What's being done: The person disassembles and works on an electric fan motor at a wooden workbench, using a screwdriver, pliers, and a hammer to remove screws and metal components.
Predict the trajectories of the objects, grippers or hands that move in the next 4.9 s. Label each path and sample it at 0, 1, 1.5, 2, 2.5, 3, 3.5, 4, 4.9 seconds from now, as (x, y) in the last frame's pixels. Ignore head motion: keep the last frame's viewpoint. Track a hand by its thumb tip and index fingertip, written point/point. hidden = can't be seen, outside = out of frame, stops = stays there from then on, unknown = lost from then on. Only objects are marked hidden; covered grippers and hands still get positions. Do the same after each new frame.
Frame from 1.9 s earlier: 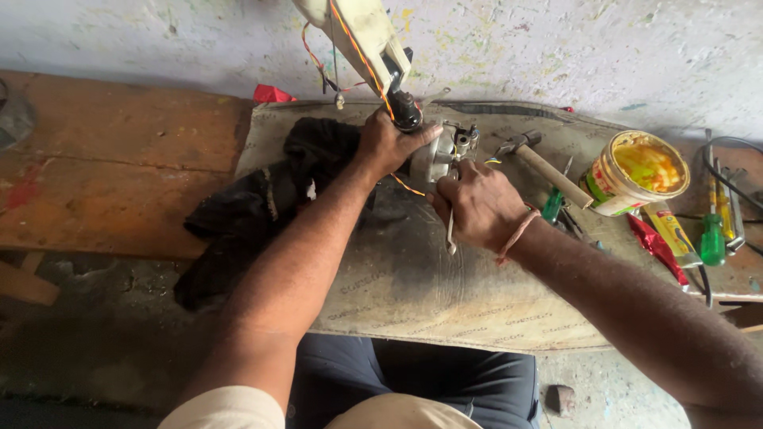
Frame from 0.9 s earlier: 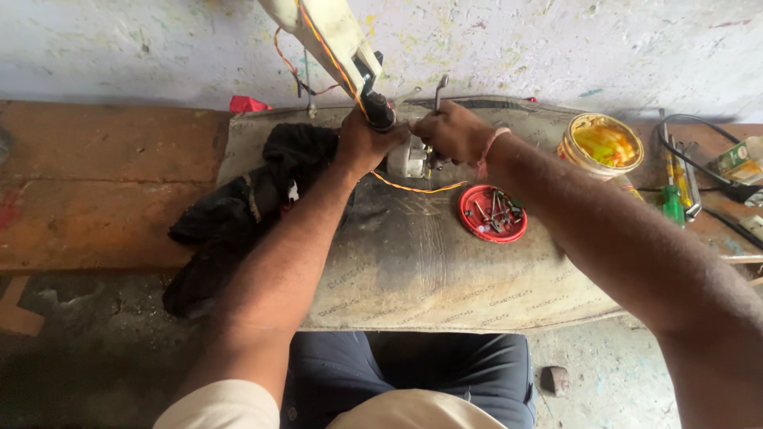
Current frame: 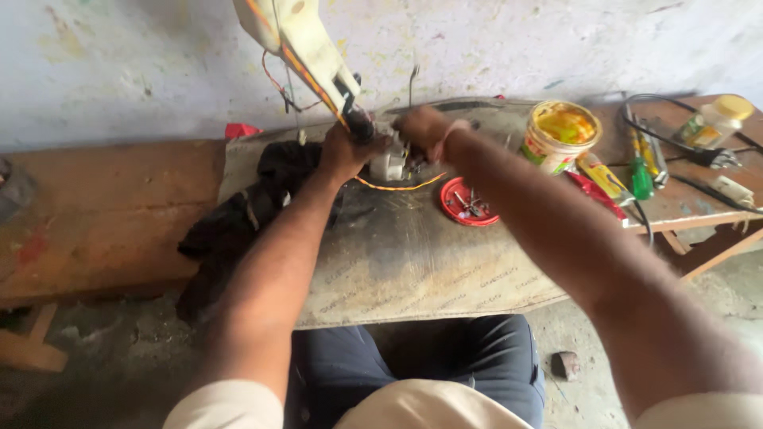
fan motor with cream plastic stand: (389, 160) (403, 182) (399, 181) (403, 183) (397, 181) (395, 183) (392, 193) stops
L-shaped metal socket wrench: (411, 93) (504, 198) (478, 173) (455, 192) (453, 136) (435, 138) (438, 134) (439, 108) (434, 163)
left hand: (389, 143)/(369, 126) (365, 201)/(388, 168) (351, 210)/(383, 169) (400, 164)/(391, 149) (388, 165)/(382, 153) (389, 171)/(389, 143) (402, 164)/(401, 157) (400, 167)/(401, 154) (401, 166)/(403, 149)
right hand: (405, 152)/(399, 140) (468, 173)/(458, 183) (441, 152)/(439, 168) (424, 176)/(427, 176) (418, 148)/(421, 159) (410, 147)/(416, 167) (406, 151)/(408, 150) (407, 132)/(411, 143) (412, 166)/(411, 165)

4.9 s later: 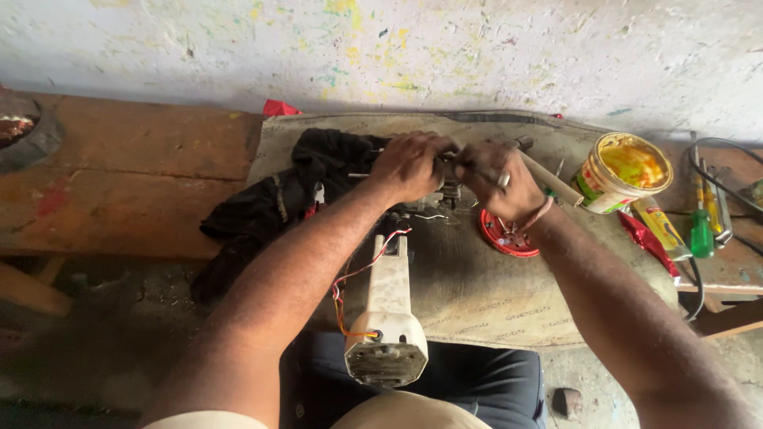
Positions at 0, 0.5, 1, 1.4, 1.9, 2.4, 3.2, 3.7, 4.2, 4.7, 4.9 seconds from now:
fan motor with cream plastic stand: (432, 194) (423, 197) (428, 198) (425, 201) (427, 198) (429, 196) (428, 199) (435, 194) (431, 186) (438, 175) (433, 175)
L-shaped metal socket wrench: (486, 174) (469, 182) (493, 148) (474, 207) (510, 148) (498, 141) (485, 148) (482, 128) (531, 88) (472, 153) (472, 153)
wooden-handled hammer: (546, 178) (546, 178) (546, 178) (546, 178) (546, 178) (546, 178) (546, 178) (546, 178) (546, 178) (536, 158) (529, 156)
left hand: (445, 169)/(450, 151) (438, 173)/(447, 155) (450, 172)/(451, 145) (448, 166)/(453, 140) (450, 170)/(445, 149) (446, 173)/(443, 154) (459, 162)/(449, 155) (454, 161)/(450, 157) (452, 154)/(451, 121) (384, 158)/(378, 159) (382, 155)/(375, 158)
right hand: (462, 173)/(461, 172) (442, 175)/(443, 172) (453, 167)/(451, 164) (450, 189)/(451, 181) (475, 157)/(476, 153) (460, 154)/(461, 153) (456, 158)/(462, 160) (456, 135)/(462, 150) (501, 107)/(498, 116) (520, 159)/(526, 146) (535, 167)/(540, 156)

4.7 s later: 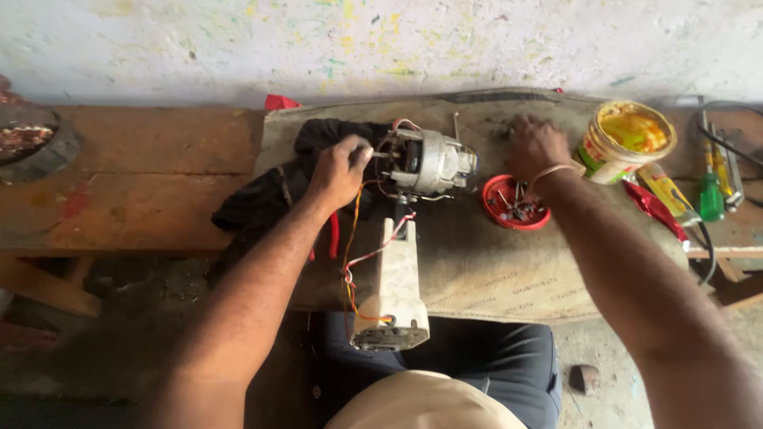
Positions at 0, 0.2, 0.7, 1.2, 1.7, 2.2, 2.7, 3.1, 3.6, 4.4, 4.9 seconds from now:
wooden-handled hammer: (525, 138) (519, 137) (544, 123) (529, 190) (510, 185) (511, 181) (570, 181) (541, 179) (540, 180) (504, 175) (518, 136)
left hand: (369, 151)/(365, 152) (368, 147)/(362, 151) (368, 144)/(357, 147) (428, 148)/(412, 123) (422, 147)/(416, 128) (421, 143)/(415, 124) (417, 144)/(411, 125) (418, 144)/(414, 123) (421, 144)/(414, 125) (419, 145)/(412, 125) (372, 117)/(366, 107)
right hand: (510, 141)/(516, 128) (527, 148)/(532, 137) (544, 143)/(549, 132) (507, 198)/(501, 206) (489, 190)/(480, 199) (477, 194)/(474, 204) (517, 194)/(510, 199) (500, 189)/(494, 196) (501, 189)/(495, 197) (470, 190)/(467, 196) (499, 158)/(502, 134)

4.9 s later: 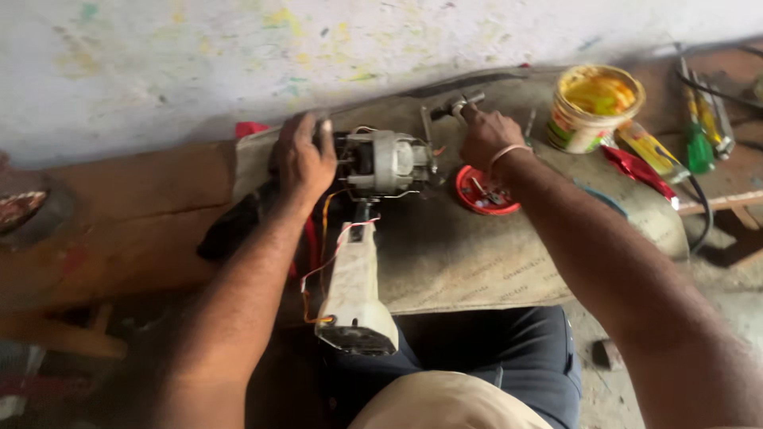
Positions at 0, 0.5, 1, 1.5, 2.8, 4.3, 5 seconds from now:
fan motor with cream plastic stand: (384, 163) (388, 164) (390, 166) (389, 162) (401, 163) (364, 133) (378, 144)
blue-handled long-nose pliers: (603, 200) (603, 200) (603, 200) (603, 200) (603, 200) (603, 200) (577, 189)
left hand: (327, 124)/(320, 116) (335, 155)/(327, 163) (339, 155)/(332, 170) (367, 228)/(343, 240) (392, 261)/(425, 254) (351, 179)/(361, 92) (392, 166)/(368, 151)
right hand: (469, 140)/(469, 115) (492, 158)/(489, 137) (576, 217)/(599, 191) (470, 238)/(478, 210) (412, 200)/(404, 136) (413, 162)/(415, 117) (583, 202)/(598, 202)

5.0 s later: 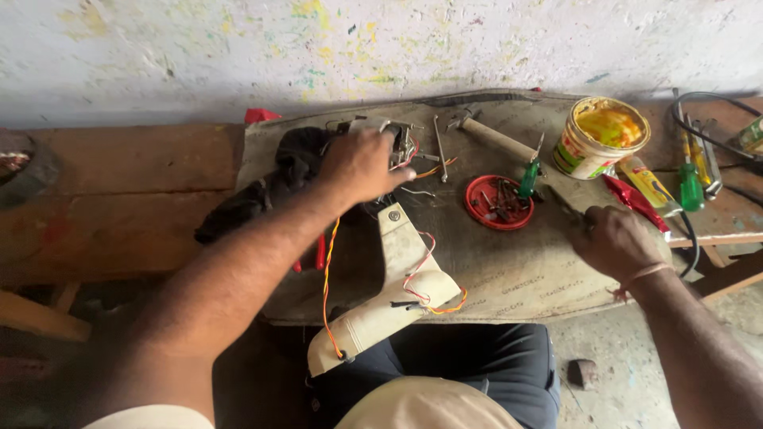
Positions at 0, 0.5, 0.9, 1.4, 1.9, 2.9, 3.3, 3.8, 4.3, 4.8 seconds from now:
fan motor with cream plastic stand: (393, 149) (381, 158) (367, 149) (367, 149) (365, 144) (392, 164) (392, 163) (397, 165) (392, 165) (391, 155)
blue-handled long-nose pliers: (575, 214) (496, 225) (488, 222) (443, 217) (464, 120) (375, 175) (386, 173) (432, 151) (422, 149) (376, 169)
left hand: (404, 172)/(382, 154) (389, 159)/(385, 132) (257, 83)/(257, 61) (411, 178)/(452, 142) (480, 149)/(479, 129) (400, 136)/(397, 106) (412, 135)/(393, 120) (407, 144)/(391, 128) (397, 146)/(388, 124) (393, 133)/(381, 120)
right hand: (575, 228)/(588, 230) (511, 238)/(495, 234) (507, 221)/(491, 219) (484, 181)/(458, 187) (496, 72)/(491, 91) (447, 159)/(451, 130) (438, 153)/(475, 130) (467, 104)/(469, 104) (467, 99)/(468, 105) (481, 157)/(495, 145)

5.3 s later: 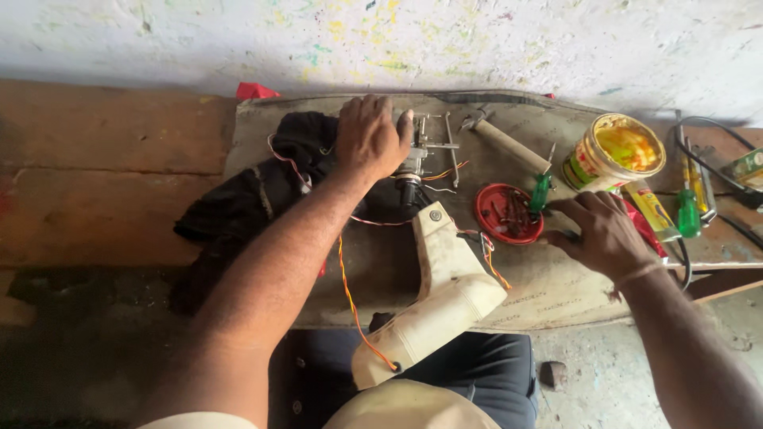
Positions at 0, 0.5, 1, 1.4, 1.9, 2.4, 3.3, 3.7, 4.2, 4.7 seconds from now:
wooden-handled hammer: (510, 144) (510, 144) (499, 123) (513, 167) (512, 182) (503, 134) (515, 149) stops
blue-handled long-nose pliers: (565, 234) (614, 213) (614, 213) (614, 213) (614, 213) (614, 213) (606, 230) (669, 246) hidden (568, 174)
left hand: (410, 116)/(390, 110) (410, 114)/(390, 107) (406, 114)/(389, 102) (406, 115)/(389, 103) (407, 115)/(392, 102) (406, 122)/(389, 106) (413, 129)/(394, 105) (410, 127)/(401, 116) (407, 139)/(402, 120) (409, 137)/(404, 117)
right hand: (549, 237)/(556, 205) (564, 183)/(570, 177) (508, 143)/(509, 135) (505, 178)/(493, 183) (511, 187)/(500, 193) (513, 158)/(513, 141) (573, 233)/(584, 212) (623, 200)/(605, 191) (524, 131)/(510, 95) (481, 148)/(495, 127)

